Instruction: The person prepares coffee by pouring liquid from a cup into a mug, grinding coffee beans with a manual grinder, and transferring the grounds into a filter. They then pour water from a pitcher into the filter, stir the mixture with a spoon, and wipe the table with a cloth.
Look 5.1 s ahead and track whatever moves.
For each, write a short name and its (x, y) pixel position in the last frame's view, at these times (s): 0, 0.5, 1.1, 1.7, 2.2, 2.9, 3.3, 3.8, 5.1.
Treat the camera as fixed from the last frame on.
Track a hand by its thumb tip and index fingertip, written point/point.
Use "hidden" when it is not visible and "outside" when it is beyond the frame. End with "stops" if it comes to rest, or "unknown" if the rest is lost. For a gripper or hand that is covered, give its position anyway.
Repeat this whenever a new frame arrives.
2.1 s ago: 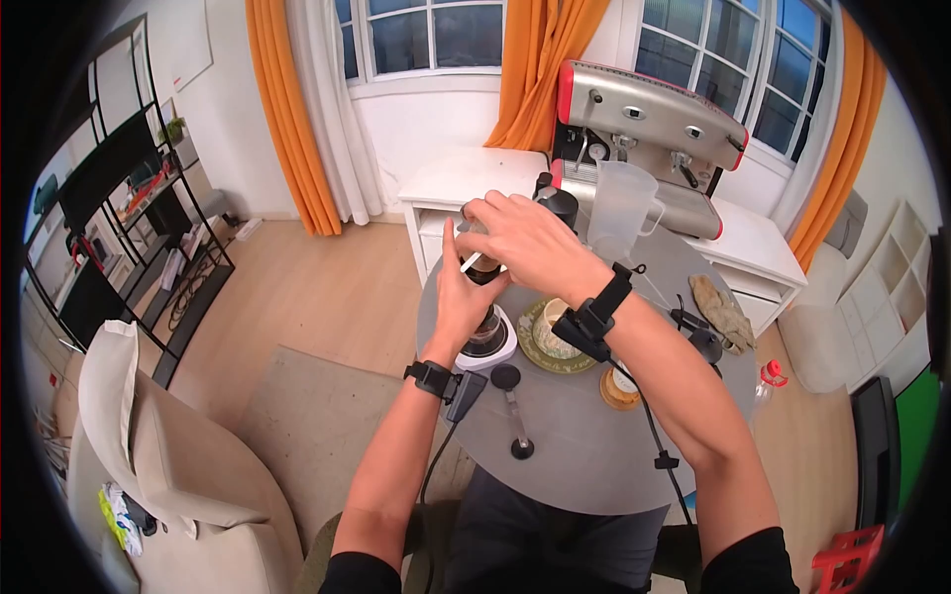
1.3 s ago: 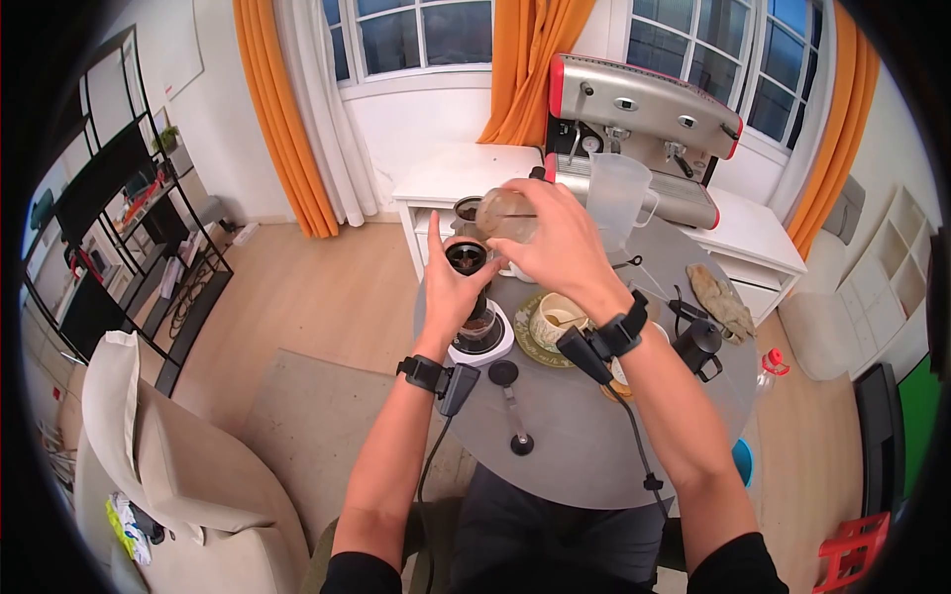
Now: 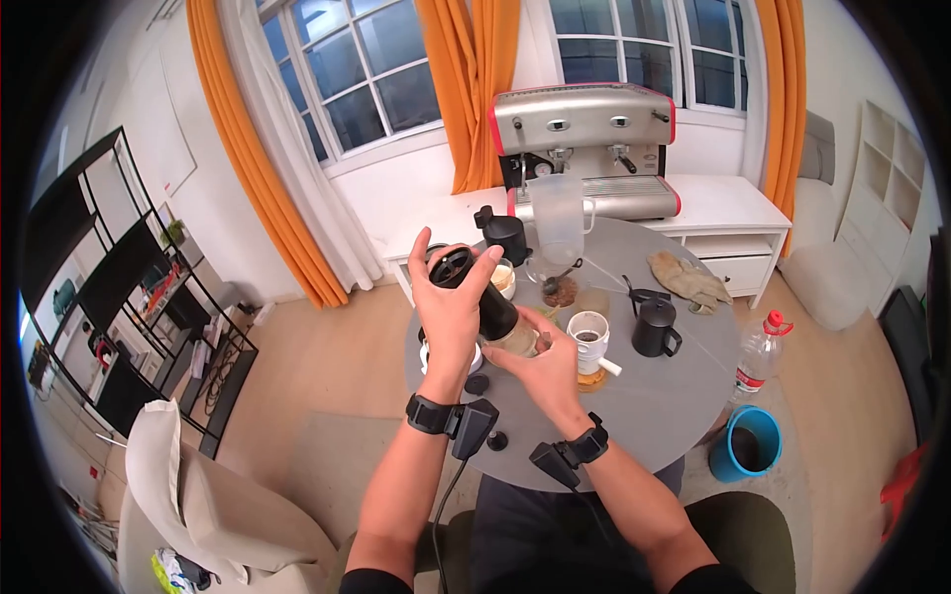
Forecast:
black manual coffee grinder body: (478, 296) (509, 316) (515, 334) (572, 375) (553, 403) (398, 420) (390, 421) (399, 420) (449, 386)
clear glass grinder jar: (517, 337) (538, 358) (546, 370) (593, 415) (533, 428) (450, 440) (442, 440) (448, 440) hidden
grinder crank handle with black lid and knob: (496, 440) (496, 440) (496, 440) (496, 440) (496, 440) (496, 440) (496, 440) (496, 440) (522, 385)
long silver spoon: hidden hidden hidden hidden hidden (472, 310) (451, 313) (444, 328) (449, 318)
left hand: (495, 252)/(431, 234) (511, 261)/(451, 252) (519, 287)/(467, 255) (571, 398)/(544, 349) (598, 412)/(577, 391) (438, 409)/(418, 403) (424, 410)/(407, 408) (433, 410)/(415, 407) (479, 382)/(464, 376)
right hand: (488, 351)/(512, 311) (527, 369)/(559, 328) (528, 388)/(562, 337) (567, 433)/(587, 379) (567, 455)/(589, 407) (449, 272)/(449, 282) (434, 280)/(432, 285) (433, 307)/(442, 310) (532, 400)/(533, 390)

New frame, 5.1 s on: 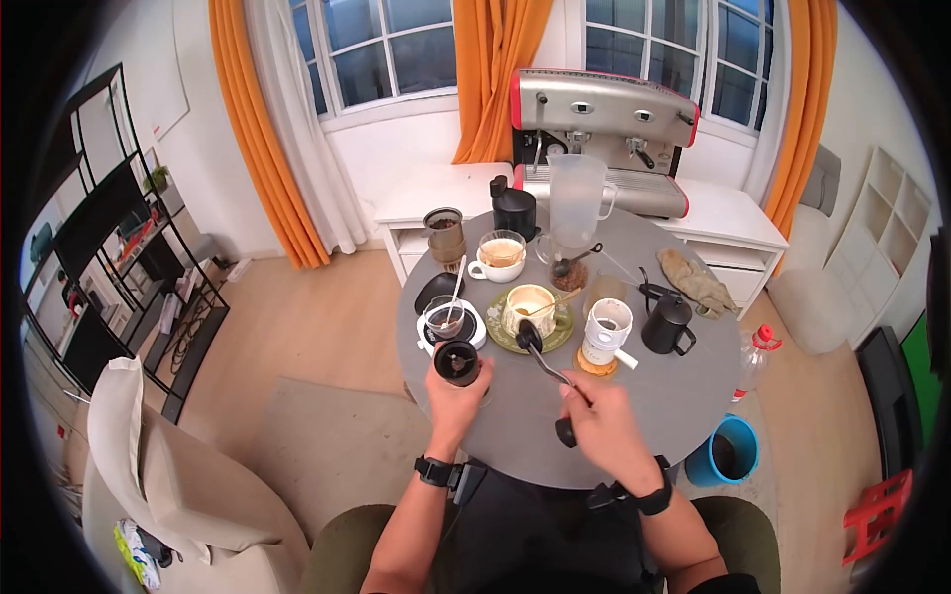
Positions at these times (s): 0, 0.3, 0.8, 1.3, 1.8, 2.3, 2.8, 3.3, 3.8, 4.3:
black manual coffee grinder body: (458, 365) (476, 356) (479, 352) (477, 351) (480, 353) (479, 348) (472, 350) stops
grinder crank handle with black lid and knob: (550, 371) (507, 368) (507, 361) (500, 363) (492, 372) (452, 365) stops
left hand: (491, 363)/(474, 355) (508, 359)/(490, 344) (508, 360)/(490, 343) (510, 354)/(491, 343) (517, 348)/(468, 317) (500, 350)/(473, 311) (496, 358)/(467, 322) (482, 424)/(421, 391) (549, 433)/(538, 442) (552, 433)/(537, 442)
right hand: (561, 389)/(558, 377) (529, 378)/(510, 388) (527, 369)/(529, 386) (513, 379)/(498, 387) (494, 386)/(469, 396) (616, 426)/(591, 440) (712, 393)/(699, 399) (701, 387)/(693, 393) (646, 356)/(661, 331) (602, 350)/(613, 290)

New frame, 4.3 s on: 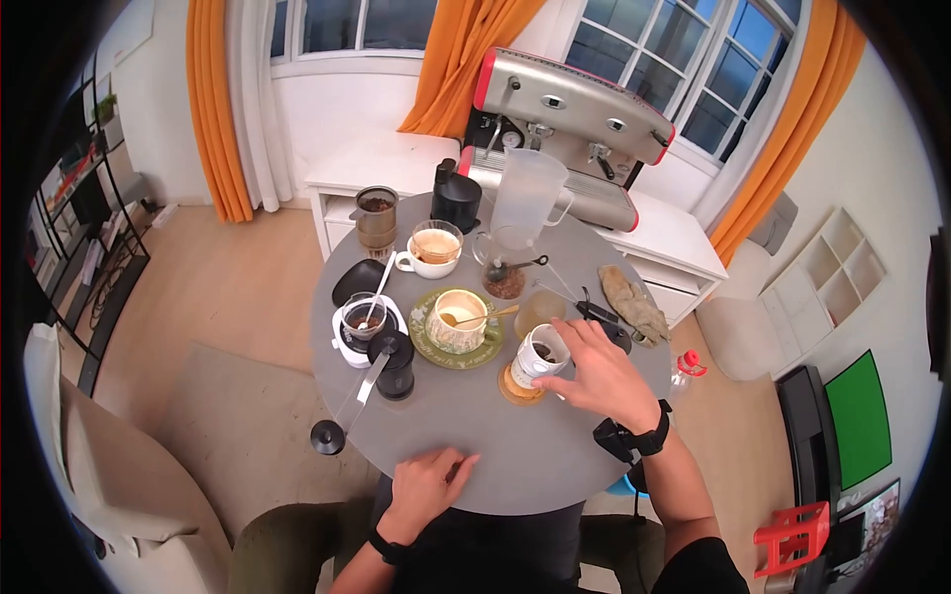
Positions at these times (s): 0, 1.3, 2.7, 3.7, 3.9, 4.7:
white coffee filter dripper: (545, 349) (554, 345) (562, 291) stops
small white cup with straight handle: (526, 374) (526, 374) (534, 365) (522, 299) (508, 275) (504, 273)
left hand: (475, 460)/(458, 468) (473, 459)/(457, 469) (491, 463)/(477, 465) (551, 428)/(527, 358) (554, 395)/(519, 315) (537, 384)/(518, 311)
right hand: (539, 386)/(559, 320) (543, 370)/(557, 323) (568, 374)/(560, 392) (546, 321)/(530, 338) (525, 295)/(516, 312) (511, 292)/(513, 310)

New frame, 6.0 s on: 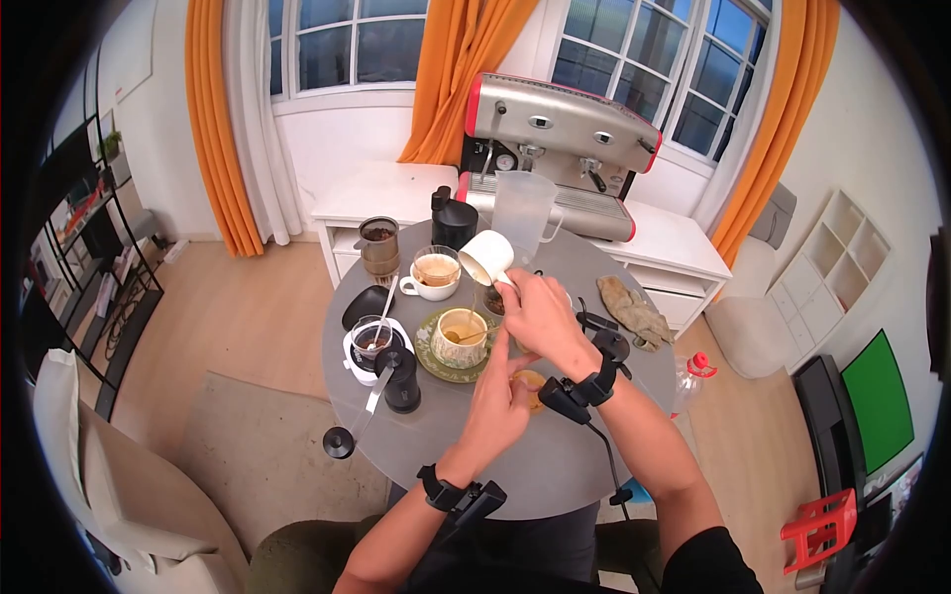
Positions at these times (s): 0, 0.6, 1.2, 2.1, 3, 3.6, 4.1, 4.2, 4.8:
small white cup with straight handle: (486, 257) (479, 288) (539, 374) stops
beige cleaning cloth: (635, 310) (635, 310) (635, 310) (633, 306) (593, 291) (629, 313) (641, 410) (627, 427) (534, 462)
left hand: (517, 382)/(504, 321) (507, 404)/(497, 352) (479, 451)/(482, 445) (477, 456)/(478, 452) (466, 454)/(467, 451) (465, 455)/(466, 453) (447, 460)/(453, 457) (442, 470)/(449, 465) (437, 506)/(442, 500)
right hand: (502, 286)/(509, 291) (496, 319)/(505, 318) (558, 388)/(542, 403) (646, 330)/(647, 311) (590, 302)/(573, 290) (627, 322)/(616, 308) (639, 432)/(632, 408) (624, 457)/(617, 432) (494, 483)/(479, 451)

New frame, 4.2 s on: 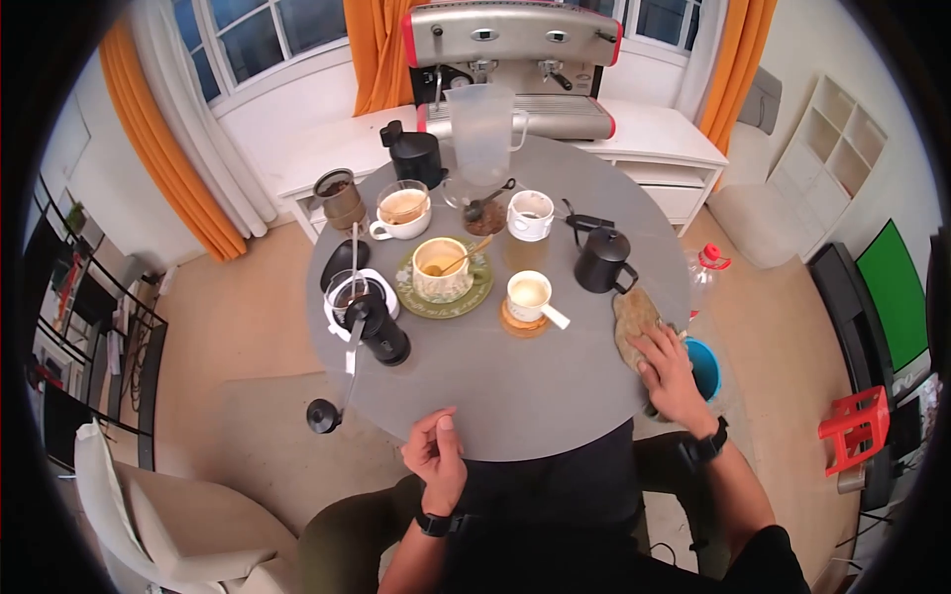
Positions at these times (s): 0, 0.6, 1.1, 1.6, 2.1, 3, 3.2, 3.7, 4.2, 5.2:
black manual coffee grinder body: (382, 334) (382, 334) (382, 334) (379, 334) (326, 346) (343, 352) (379, 349) (389, 351) stops
clear glass grinder jar: (398, 359) (398, 359) (398, 359) (380, 365) (359, 372) (375, 379) (403, 378) stops
grinder crank handle with black lid and knob: (351, 359) (351, 359) (351, 359) (344, 358) (288, 372) (307, 379) (346, 375) (360, 374) (359, 383) (359, 383)
beige cleaning cloth: (642, 334) (547, 393) (515, 370) (510, 370) (472, 366) (476, 422) (556, 425) (705, 375) (672, 208) (635, 207)
left hand: (443, 419)/(450, 412) (446, 460)/(452, 451) (399, 400)/(353, 383) (413, 353)/(362, 325) (363, 361)/(321, 341) (380, 370)/(332, 344) (415, 371)/(363, 342) (422, 372)/(375, 344) (420, 389)/(366, 368) (493, 407)/(475, 399)
right hand: (646, 369)/(632, 341) (506, 421)/(482, 389) (470, 393)/(451, 362) (459, 390)/(444, 357) (418, 392)/(405, 360) (442, 461)/(417, 452) (508, 450)/(489, 430) (701, 376)/(694, 349) (664, 201)/(656, 172) (595, 231)/(590, 213)

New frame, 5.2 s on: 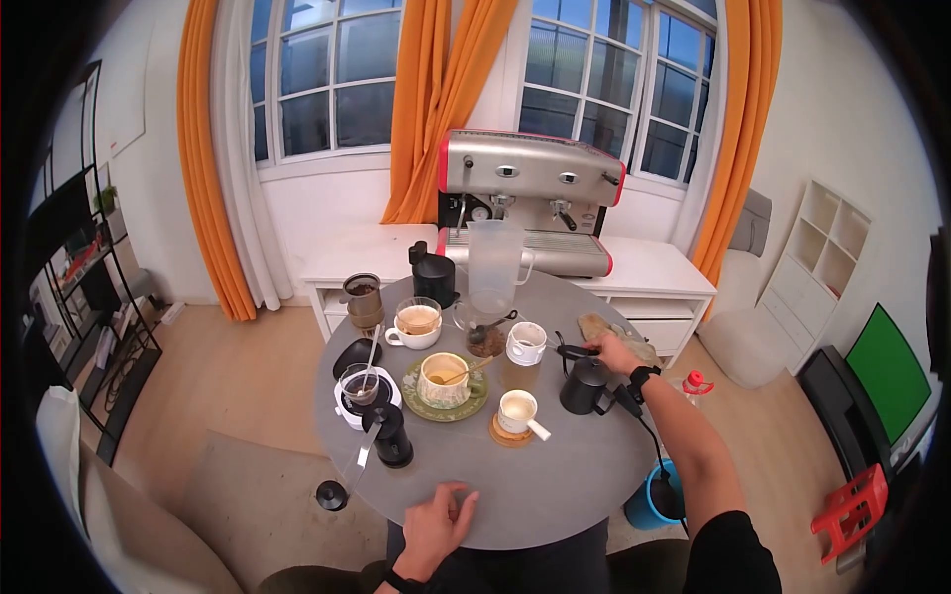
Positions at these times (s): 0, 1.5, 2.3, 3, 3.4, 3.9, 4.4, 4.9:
white coffee filter dripper: (526, 342) (526, 342) (526, 342) (529, 330) (524, 382) (511, 388) stops
left hand: (475, 499)/(460, 490) (478, 502)/(463, 492) (476, 500)/(462, 491) (476, 501)/(460, 490) (475, 500)/(460, 489) (476, 502)/(462, 492) (405, 520)/(402, 519) (359, 405)/(311, 351)
right hand: (583, 360)/(580, 344) (601, 393)/(596, 391) (525, 376)/(548, 332) (521, 341)/(543, 289) (516, 399)/(528, 336) (470, 356)/(476, 329) (362, 332)/(382, 346) (362, 327)/(365, 337)

